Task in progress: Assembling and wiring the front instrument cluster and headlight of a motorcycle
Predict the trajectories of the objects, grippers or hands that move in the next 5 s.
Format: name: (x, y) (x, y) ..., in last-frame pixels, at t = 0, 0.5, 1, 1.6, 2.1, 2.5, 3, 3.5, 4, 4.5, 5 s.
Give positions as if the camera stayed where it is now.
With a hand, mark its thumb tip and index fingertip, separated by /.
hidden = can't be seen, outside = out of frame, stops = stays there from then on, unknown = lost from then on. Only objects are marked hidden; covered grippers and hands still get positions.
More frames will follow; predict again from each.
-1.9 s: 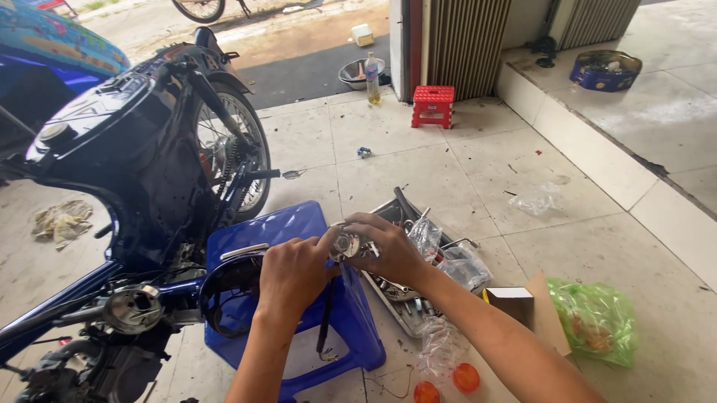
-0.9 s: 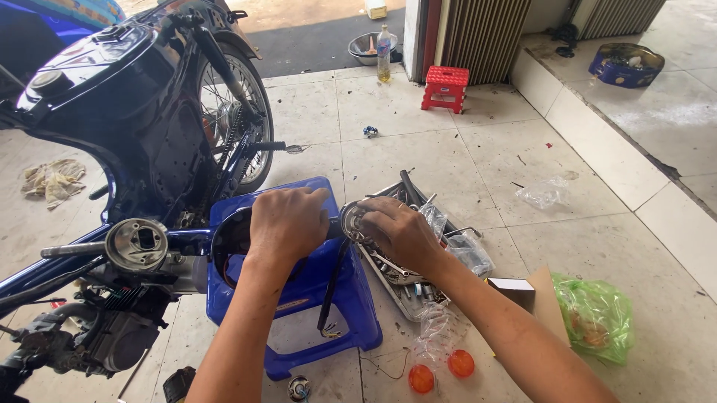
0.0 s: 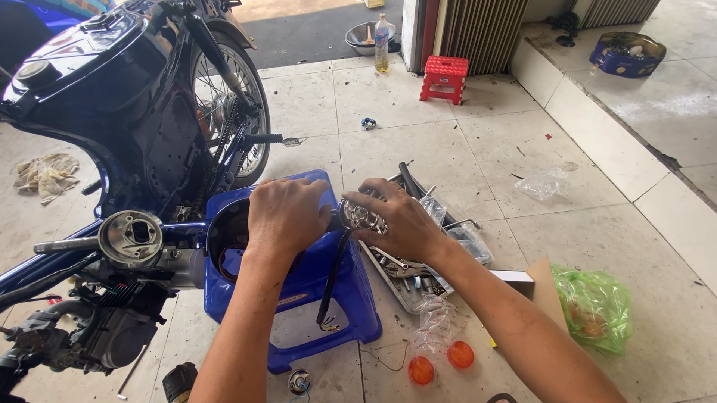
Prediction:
blue motorcycle handlebar assembly: (241, 232) (241, 231) (240, 233) (248, 233) (248, 227) (251, 229) (248, 240) (266, 263) (262, 252) (259, 249) (253, 251)
chrome turn signal reflector: (361, 216) (364, 222) (364, 220) (358, 221) (362, 214) (367, 214) (359, 220) (363, 227) (359, 233) (360, 229) hidden
orange turn signal lens: (460, 355) (460, 355) (460, 355) (460, 355) (460, 355) (460, 355) (460, 355) (460, 355) (460, 355) (474, 302) (361, 243)
left hand: (321, 210)/(318, 192) (322, 211)/(318, 193) (321, 209)/(318, 195) (340, 212)/(338, 201) (359, 232)/(346, 194) (355, 227)/(349, 195) (336, 218)/(338, 209) (350, 227)/(353, 211) stops
right hand: (353, 233)/(345, 197) (368, 239)/(353, 202) (375, 227)/(354, 200) (373, 221)/(360, 209) (368, 230)/(367, 202) (367, 226)/(367, 197) (367, 216)/(363, 200) (372, 224)/(368, 206) (470, 344)/(469, 332) (452, 300)/(475, 293) (342, 258)/(375, 229)

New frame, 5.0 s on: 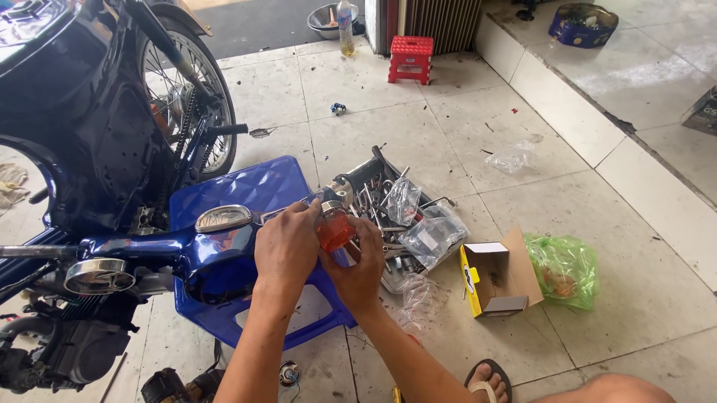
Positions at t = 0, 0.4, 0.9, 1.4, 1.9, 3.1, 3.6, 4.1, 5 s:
blue motorcycle handlebar assembly: (222, 249) (221, 247) (222, 249) (225, 249) (223, 249) (226, 260) (244, 244) (233, 246) (227, 248)
orange turn signal lens: (335, 231) (331, 227) (331, 224) (335, 221) (334, 220) (341, 224) (339, 223) (341, 215) (335, 219)
left hand: (319, 216)/(320, 199) (312, 217)/(322, 201) (321, 233)/(320, 206) (328, 240)/(318, 206) (330, 241)/(318, 205) (338, 242)/(311, 220) (335, 247)/(307, 215) (337, 236)/(312, 206) (344, 238)/(320, 206)
right hand: (317, 247)/(347, 215) (313, 242)/(346, 211) (317, 237)/(345, 210) (317, 237)/(348, 210) (318, 237)/(345, 214) (458, 299)/(458, 287) (464, 299)/(468, 286) (442, 320)/(448, 310) (408, 258)/(412, 254)

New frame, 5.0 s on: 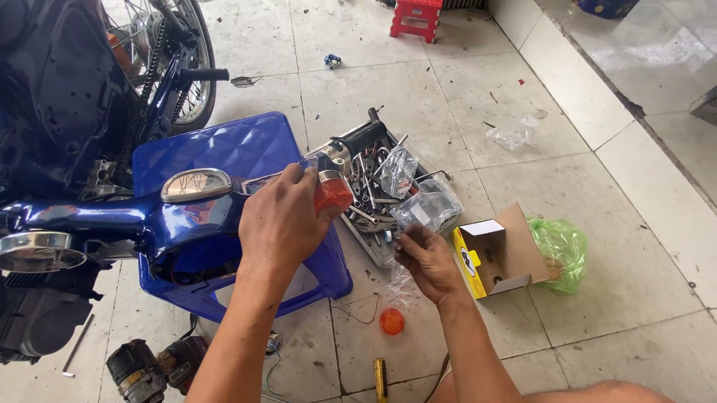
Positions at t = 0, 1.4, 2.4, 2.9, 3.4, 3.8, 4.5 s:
long yellow and red screwdriver: outside outside outside outside (346, 401) (429, 352) (416, 339)
small silver screw: (398, 238) (347, 200) hidden hidden hidden hidden hidden
left hand: (337, 214)/(311, 176) (335, 213)/(309, 177) (334, 214)/(310, 185) (342, 214)/(312, 195) (335, 202)/(322, 165) (344, 199)/(344, 171) (340, 199)/(346, 175)
right hand: (401, 238)/(405, 233) (360, 200)/(370, 195) (377, 215)/(379, 225) (342, 382)/(343, 366) (370, 392)/(372, 394) (430, 378)/(436, 341) (426, 367)/(425, 325)

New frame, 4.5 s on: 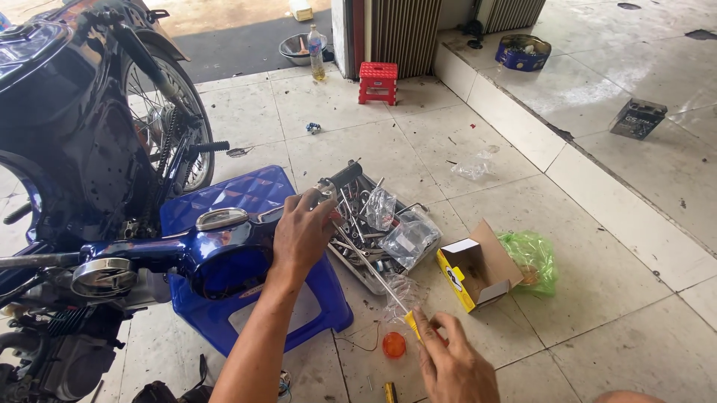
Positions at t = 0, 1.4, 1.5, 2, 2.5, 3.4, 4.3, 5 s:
long yellow and red screwdriver: (409, 318) (411, 311) (410, 311) (413, 311) (418, 305) (417, 300) stops
left hand: (334, 219)/(336, 200) (326, 233)/(333, 191) (326, 232)/(334, 192) (326, 230)/(334, 193) (327, 230)/(335, 193) (326, 231)/(335, 193) (325, 230)/(333, 192) (323, 226)/(333, 192)
right hand: (423, 348)/(416, 312) (434, 360)/(431, 325) (433, 360)/(433, 324) (452, 344)/(442, 321) (465, 337)/(448, 331) (466, 331)/(439, 318) (451, 336)/(445, 309) (430, 330)/(422, 300)

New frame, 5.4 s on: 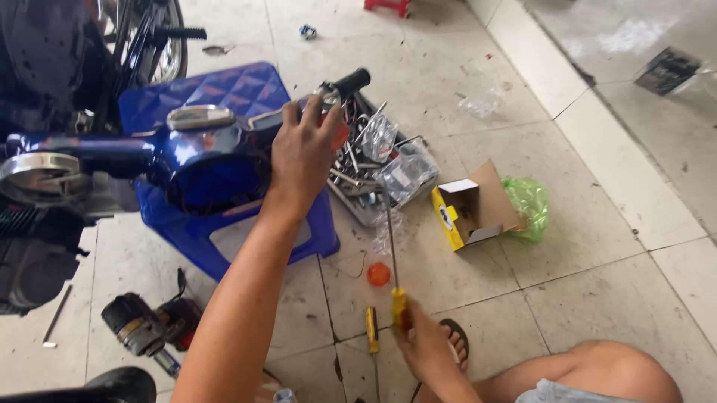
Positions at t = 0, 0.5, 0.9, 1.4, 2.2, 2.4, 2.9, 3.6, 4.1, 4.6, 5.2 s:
orange turn signal lens: (339, 134) (339, 132) (341, 132) (338, 136) (337, 136) (336, 137) (340, 137) (338, 138) (335, 135) (329, 139) (321, 135)
long yellow and red screwdriver: (398, 294) (334, 351) hidden hidden hidden hidden hidden (403, 276) (399, 265) (413, 253) (409, 262)
left hand: (324, 145)/(336, 105) (322, 131)/(337, 98) (316, 144)/(333, 106) (310, 150)/(334, 111) (313, 147)/(332, 112) (317, 155)/(331, 111) (324, 154)/(335, 112) (325, 159)/(336, 106) (320, 154)/(336, 105) (320, 160)/(327, 110) (335, 175)/(334, 162)
right hand: (394, 327)/(404, 298) (344, 330)/(348, 318) (351, 271)/(349, 270) (345, 175)/(347, 167) (328, 165)/(335, 160) (320, 161)/(329, 156) unknown

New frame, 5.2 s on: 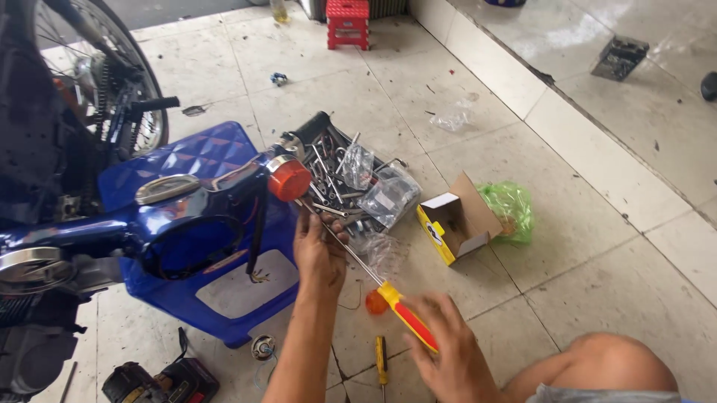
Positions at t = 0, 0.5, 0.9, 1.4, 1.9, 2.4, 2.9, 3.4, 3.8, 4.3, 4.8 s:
orange turn signal lens: (289, 180) (289, 180) (289, 180) (299, 183) (302, 179) stops
left hand: (311, 215)/(309, 202) (313, 210)/(311, 202) (312, 214)/(291, 198) (284, 188)/(299, 149) (282, 185)/(297, 148) (282, 184)/(296, 143) (284, 184)/(295, 143) (286, 187)/(295, 145) (283, 184)/(295, 145) (284, 184)/(295, 145) (289, 188)/(293, 143)
right hand: (397, 344)/(401, 298) (415, 340)/(416, 305) (415, 337)/(417, 299) (424, 317)/(401, 306) (430, 307)/(411, 315) (426, 306)/(407, 301) (427, 305)/(413, 308) (421, 307)/(415, 316) (426, 303)/(410, 313) (398, 319)/(401, 287) (409, 318)/(412, 285)

